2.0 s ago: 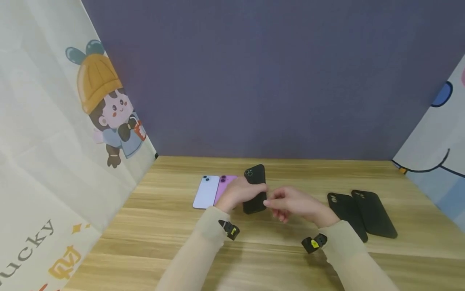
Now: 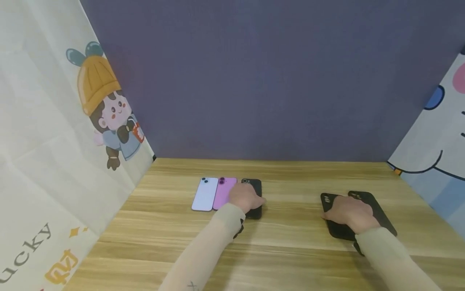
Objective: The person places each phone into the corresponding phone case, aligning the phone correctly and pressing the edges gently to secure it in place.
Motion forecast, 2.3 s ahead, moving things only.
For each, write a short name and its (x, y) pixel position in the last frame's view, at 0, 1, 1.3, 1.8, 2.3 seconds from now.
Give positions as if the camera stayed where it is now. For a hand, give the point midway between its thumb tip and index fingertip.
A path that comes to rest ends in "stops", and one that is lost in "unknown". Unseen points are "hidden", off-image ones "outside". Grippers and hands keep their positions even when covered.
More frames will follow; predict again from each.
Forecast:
black phone case: (339, 216) (335, 213) (335, 213) (331, 227) (332, 224)
left hand: (259, 200) (255, 195) (244, 194) (228, 202) (226, 201)
right hand: (332, 214) (330, 213) (330, 212) (328, 224) (328, 221)

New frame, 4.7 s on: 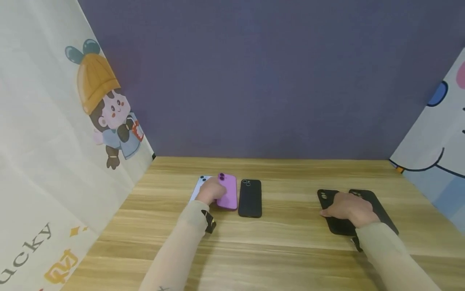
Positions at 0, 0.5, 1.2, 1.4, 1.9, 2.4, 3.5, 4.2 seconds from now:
pink phone: (227, 192) (227, 194) (238, 178) (241, 178) (249, 179) (255, 178) (266, 176) (271, 176)
black phone case: (336, 213) (333, 210) (316, 187) (310, 185) (297, 178) (297, 174) (291, 169) (286, 170)
left hand: (222, 194) (220, 191) (234, 180) (236, 180) (245, 181) (251, 180) (261, 179) (267, 180)
right hand: (332, 212) (328, 209) (314, 184) (308, 182) (296, 172) (296, 169) (291, 164) (284, 167)

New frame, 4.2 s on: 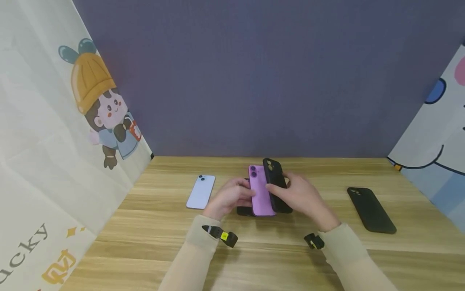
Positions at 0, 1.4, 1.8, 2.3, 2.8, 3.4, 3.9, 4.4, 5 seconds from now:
pink phone: (262, 190) (265, 191) (265, 191) (267, 190) (269, 189) (270, 189) (268, 189) (270, 195) (270, 197)
black phone case: (278, 185) (272, 189) (271, 190) (271, 190) (271, 188) (271, 188) (269, 188) (270, 194) (270, 197)
right hand: (276, 182) (270, 186) (269, 186) (269, 186) (276, 183) (277, 183) (280, 179) (285, 173) (287, 174)

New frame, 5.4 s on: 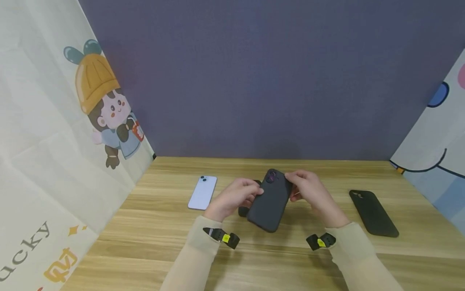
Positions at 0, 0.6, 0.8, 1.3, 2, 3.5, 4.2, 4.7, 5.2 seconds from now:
pink phone: (270, 200) (273, 210) (273, 209) (274, 204) (277, 190) (268, 184) (262, 175) (269, 170) (270, 168)
black phone case: (270, 200) (273, 210) (273, 209) (274, 204) (277, 190) (268, 184) (262, 175) (269, 170) (270, 168)
left hand: (265, 196) (272, 203) (272, 203) (268, 198) (259, 188) (249, 170) (243, 166) (247, 167) (252, 177)
right hand: (288, 177) (281, 183) (282, 183) (286, 177) (296, 169) (290, 174) (285, 179) (294, 173) (294, 173)

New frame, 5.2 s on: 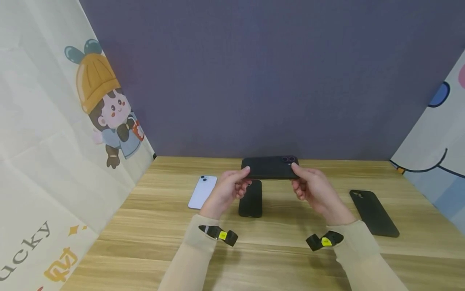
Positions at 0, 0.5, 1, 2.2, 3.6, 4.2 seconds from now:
pink phone: (270, 168) (269, 168) (269, 170) (261, 190) (249, 197) (235, 195)
black phone case: (270, 168) (269, 168) (269, 170) (261, 190) (249, 197) (235, 195)
left hand: (252, 177) (252, 177) (253, 176) (267, 192) (255, 196) (239, 188)
right hand: (295, 172) (293, 174) (293, 175) (284, 188) (277, 193) (287, 190)

